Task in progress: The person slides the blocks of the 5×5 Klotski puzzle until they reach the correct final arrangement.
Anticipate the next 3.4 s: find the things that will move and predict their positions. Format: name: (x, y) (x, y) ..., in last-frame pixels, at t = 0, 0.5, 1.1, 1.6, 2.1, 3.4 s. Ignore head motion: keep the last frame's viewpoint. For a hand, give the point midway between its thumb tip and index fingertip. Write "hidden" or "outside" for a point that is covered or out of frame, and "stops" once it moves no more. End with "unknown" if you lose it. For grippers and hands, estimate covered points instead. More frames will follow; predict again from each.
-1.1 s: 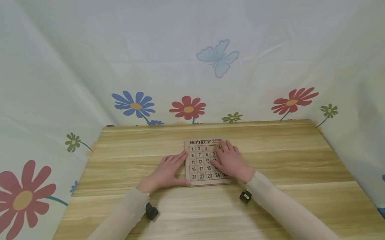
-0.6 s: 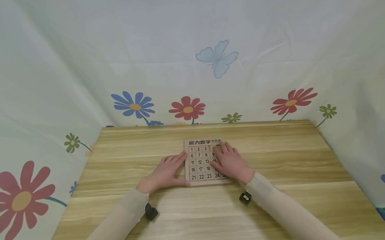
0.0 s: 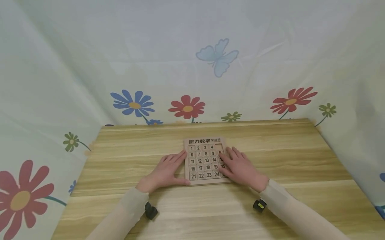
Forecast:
right hand: (215, 159) (214, 154) (218, 165) (216, 158) (220, 169) (223, 177)

